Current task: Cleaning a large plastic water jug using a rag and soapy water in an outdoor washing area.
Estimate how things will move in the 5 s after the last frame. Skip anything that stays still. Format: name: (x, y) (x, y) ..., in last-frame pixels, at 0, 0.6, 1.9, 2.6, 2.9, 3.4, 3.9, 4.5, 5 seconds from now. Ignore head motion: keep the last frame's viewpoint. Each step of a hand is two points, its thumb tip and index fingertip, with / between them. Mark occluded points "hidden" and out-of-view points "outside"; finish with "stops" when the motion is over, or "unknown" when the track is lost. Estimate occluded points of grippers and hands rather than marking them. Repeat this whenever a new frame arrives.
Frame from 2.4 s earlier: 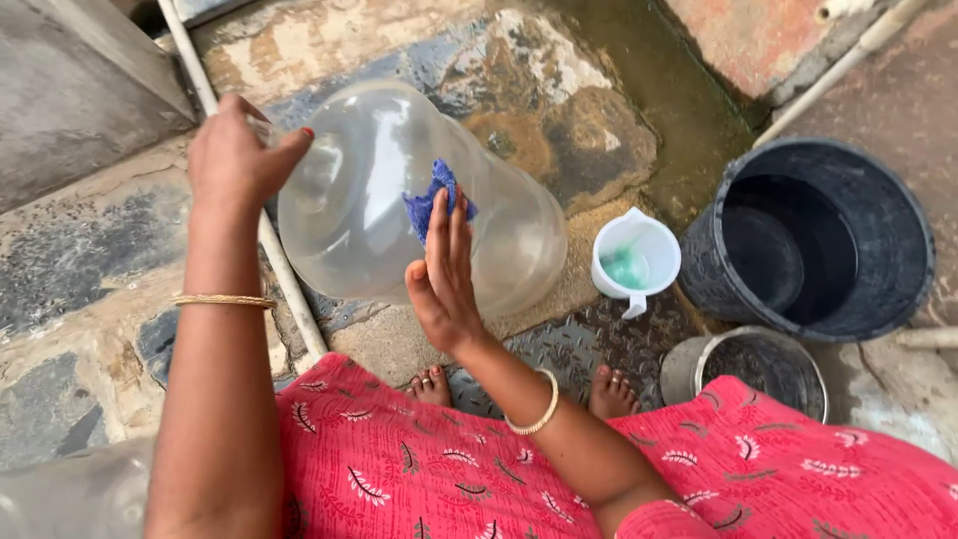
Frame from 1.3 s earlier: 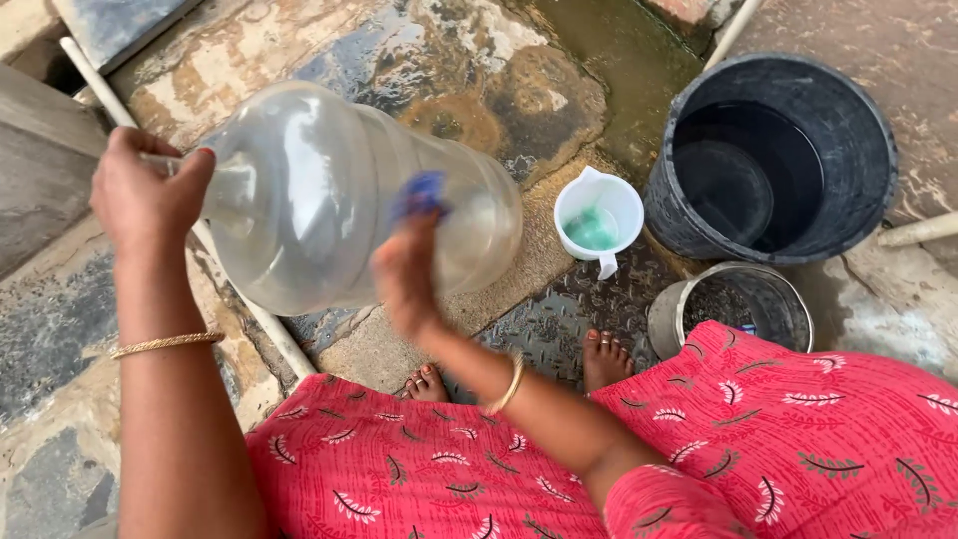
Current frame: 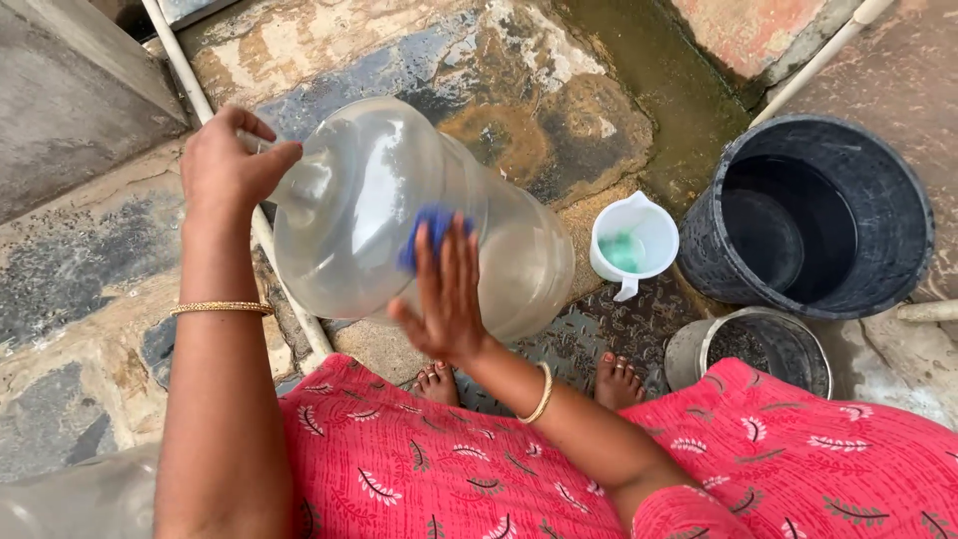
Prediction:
large clear plastic water jug: (419, 222) (418, 222) (409, 222) (384, 213) (391, 203) (422, 230) (399, 213) (395, 216) (392, 214)
blue scrubbing rag: (431, 235) (435, 151) (439, 212) (488, 223) (556, 248) (580, 254) (510, 241) (528, 222) (518, 223)
left hand: (297, 155)/(265, 140) (302, 145)/(282, 140) (308, 144)/(282, 136) (250, 155)/(228, 151) (233, 137)/(200, 133) (328, 146)/(313, 162) (500, 212)/(485, 181) (494, 208)/(485, 180) (493, 205)/(481, 178)
right hand: (404, 291)/(437, 225) (426, 220)/(448, 149) (432, 252)/(456, 184) (460, 249)/(498, 204) (541, 235)/(536, 238) (575, 250)/(567, 258) (507, 271)/(514, 227) (553, 221)/(534, 201) (557, 229)/(528, 202)

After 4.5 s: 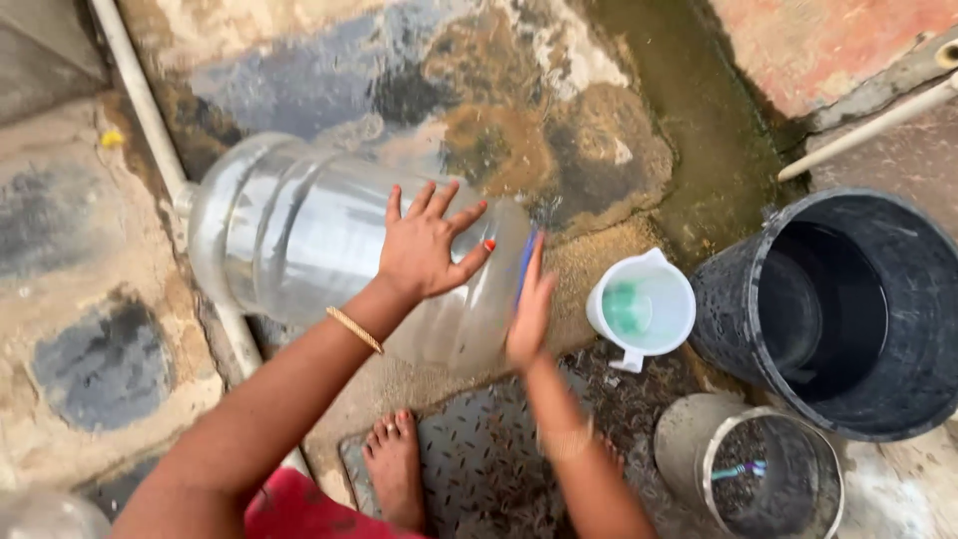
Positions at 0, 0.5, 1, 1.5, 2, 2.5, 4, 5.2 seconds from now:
large clear plastic water jug: (356, 252) (352, 247) (340, 244) (335, 240) (347, 229) (323, 210) (306, 271) (296, 250)
blue scrubbing rag: (527, 265) (515, 273) (514, 265) (479, 353) (493, 332) (475, 330) (474, 339) (485, 224)
left hand: (487, 251)/(478, 207) (485, 246)/(472, 202) (476, 243)/(465, 200) (479, 226)/(465, 191) (493, 214)/(476, 185) (467, 264)/(457, 198) (427, 338)/(408, 291) (441, 304)/(415, 201)
right hand: (559, 275)/(536, 233) (566, 297)/(529, 240) (552, 278)/(528, 235) (449, 400)/(479, 347) (448, 354)/(521, 306) (451, 327)/(480, 304) (476, 366)/(486, 331) (487, 239)/(493, 230)

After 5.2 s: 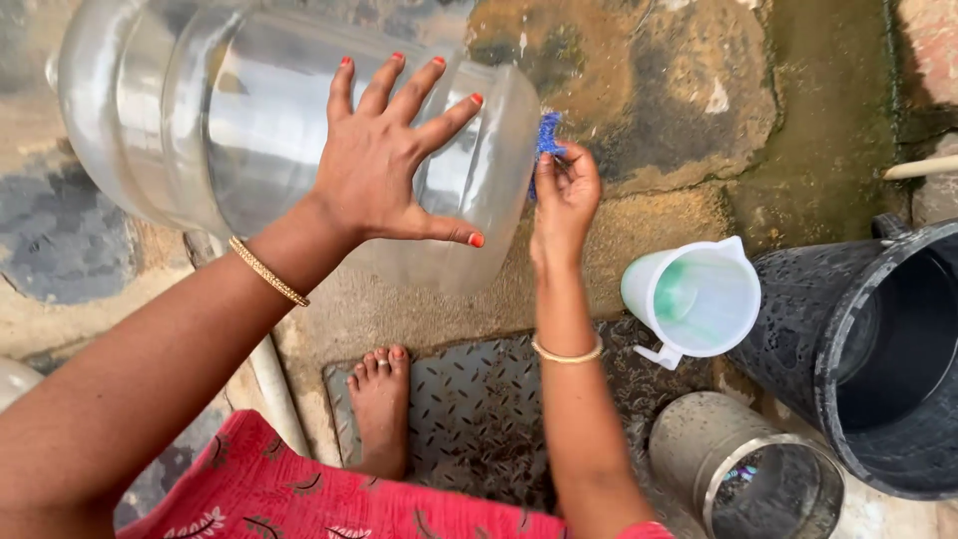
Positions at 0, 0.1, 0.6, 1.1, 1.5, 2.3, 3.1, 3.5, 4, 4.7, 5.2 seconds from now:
large clear plastic water jug: (296, 135) (295, 132) (302, 144) (338, 157) (342, 151) (322, 119) (316, 137) stops
blue scrubbing rag: (546, 144) (538, 170) (504, 289) (529, 294) (549, 275) (489, 268) (539, 161) (542, 175) (525, 208) (557, 129) (463, 317)
left hand: (481, 250)/(474, 96) (479, 245)/(470, 94) (478, 233)/(481, 92) (489, 249)/(514, 130) (521, 222)/(529, 141) (499, 188)/(497, 106) (508, 175)/(507, 92) (521, 151)/(513, 78) (513, 144)/(513, 77) (518, 133)/(517, 73) (522, 152)/(514, 84)
right hand: (545, 166)/(554, 154) (532, 190)/(537, 183) (444, 309)/(500, 270) (455, 309)/(534, 282) (474, 287)/(556, 249) (530, 269)/(488, 219) (549, 243)/(540, 155) (529, 243)/(554, 167) (515, 274)/(537, 190) (604, 183)/(557, 122) (647, 262)/(617, 265)

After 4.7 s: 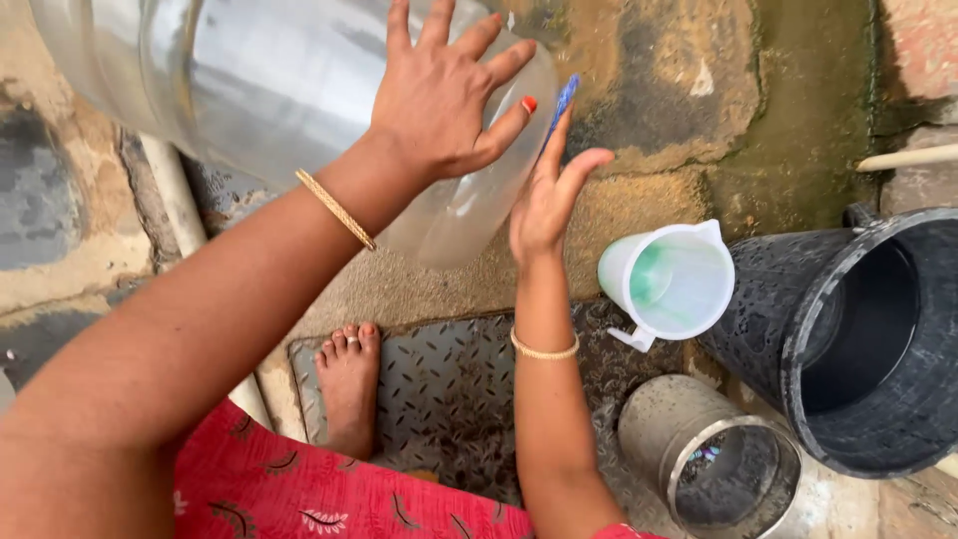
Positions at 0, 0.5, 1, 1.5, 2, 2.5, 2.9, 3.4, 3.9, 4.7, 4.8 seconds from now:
large clear plastic water jug: (299, 90) (292, 90) (320, 91) (320, 91) (320, 79) (362, 109) (375, 76) (383, 67) (424, 65) (427, 42) (430, 52)
blue scrubbing rag: (564, 102) (462, 283) stops
white plastic mug: (671, 283) (671, 283) (671, 283) (670, 258) (638, 330) (895, 246) (858, 295) (830, 259) outside (636, 233) (636, 233)
left hand: (524, 104)/(525, 37) (526, 124)/(520, 49) (534, 131)/(540, 66) (545, 121)/(546, 49) (573, 162)/(549, 46) outside outside outside outside outside outside
right hand: (609, 163)/(559, 96) (637, 246)/(607, 248) (694, 197)/(679, 203) (607, 292)/(651, 278) (615, 345)/(676, 298) (916, 337)/outside (848, 334)/(854, 329) (770, 282)/(784, 285) (910, 378)/(951, 375) (628, 233)/(616, 222) (657, 218)/(637, 206)

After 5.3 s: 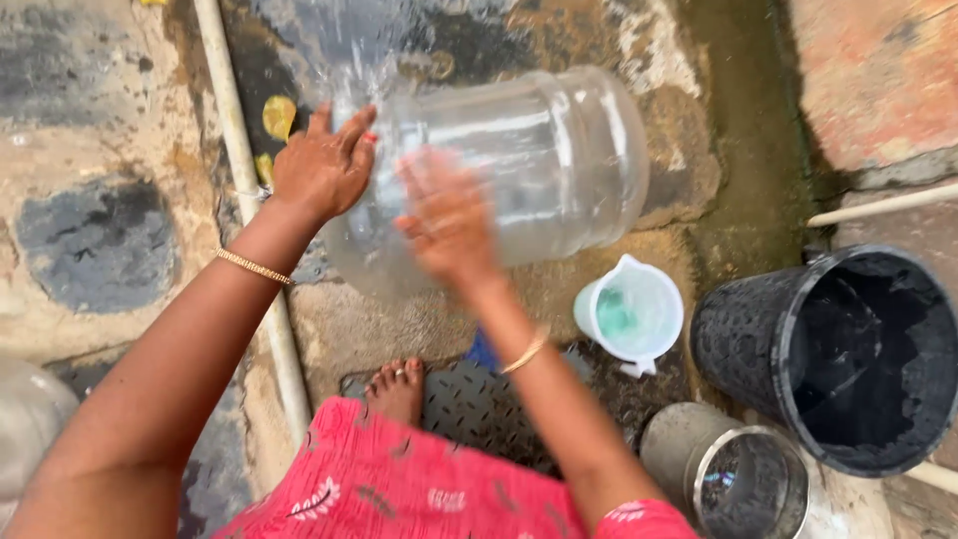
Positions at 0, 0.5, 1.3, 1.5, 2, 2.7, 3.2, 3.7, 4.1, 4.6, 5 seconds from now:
large clear plastic water jug: (482, 180) (462, 181) (457, 202) (446, 207) (458, 206) (478, 205) (538, 237) (544, 230) (549, 233) stops
white plastic mug: (630, 311) (630, 311) (630, 311) (630, 311) (630, 311) (861, 415) outside outside outside outside hidden
left hand: (368, 150)/(371, 112) (351, 120)/(280, 93) (360, 160)/(329, 131) (347, 177)/(320, 135) (270, 213)/(270, 222) (586, 118)/(550, 39) (728, 185)/(718, 85) (745, 162)/(734, 67) (749, 179)/(736, 89) (743, 190)/(744, 93) (748, 189)/(749, 93)
right hand: (402, 223)/(430, 158) (609, 171)/(622, 154) (395, 253)/(396, 213) (523, 180)/(554, 134) (613, 370)/(634, 337) (867, 463)/(906, 446) outside outside outside outside outside

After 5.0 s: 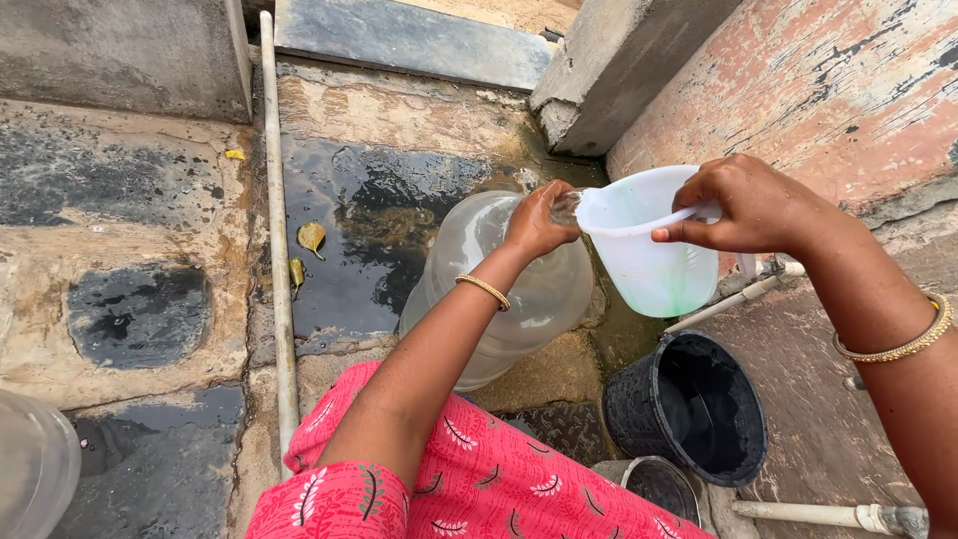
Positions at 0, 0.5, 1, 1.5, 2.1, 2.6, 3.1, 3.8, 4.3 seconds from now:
large clear plastic water jug: (498, 284) (500, 277) (499, 272) (501, 279) (563, 273) (625, 289) (659, 315) (653, 249) (641, 192)
white plastic mug: (653, 240) (680, 229) (605, 345) (591, 384) stops
left hand: (578, 230)/(571, 198) (577, 229)/(568, 191) (560, 224)/(552, 187) (462, 188)/(458, 180) (408, 319)/(440, 309) (447, 317)/(466, 309) (483, 327)/(501, 325) (487, 211)/(483, 211) (576, 173)/(508, 104)
right hand: (656, 243)/(686, 216) (710, 251)/(729, 237) (594, 345)/(612, 347) (590, 266)/(595, 263) (636, 175)/(657, 172) (764, 191)/(773, 193) (779, 205)/(787, 201) (896, 309)/(872, 305) (761, 302)/(737, 306)

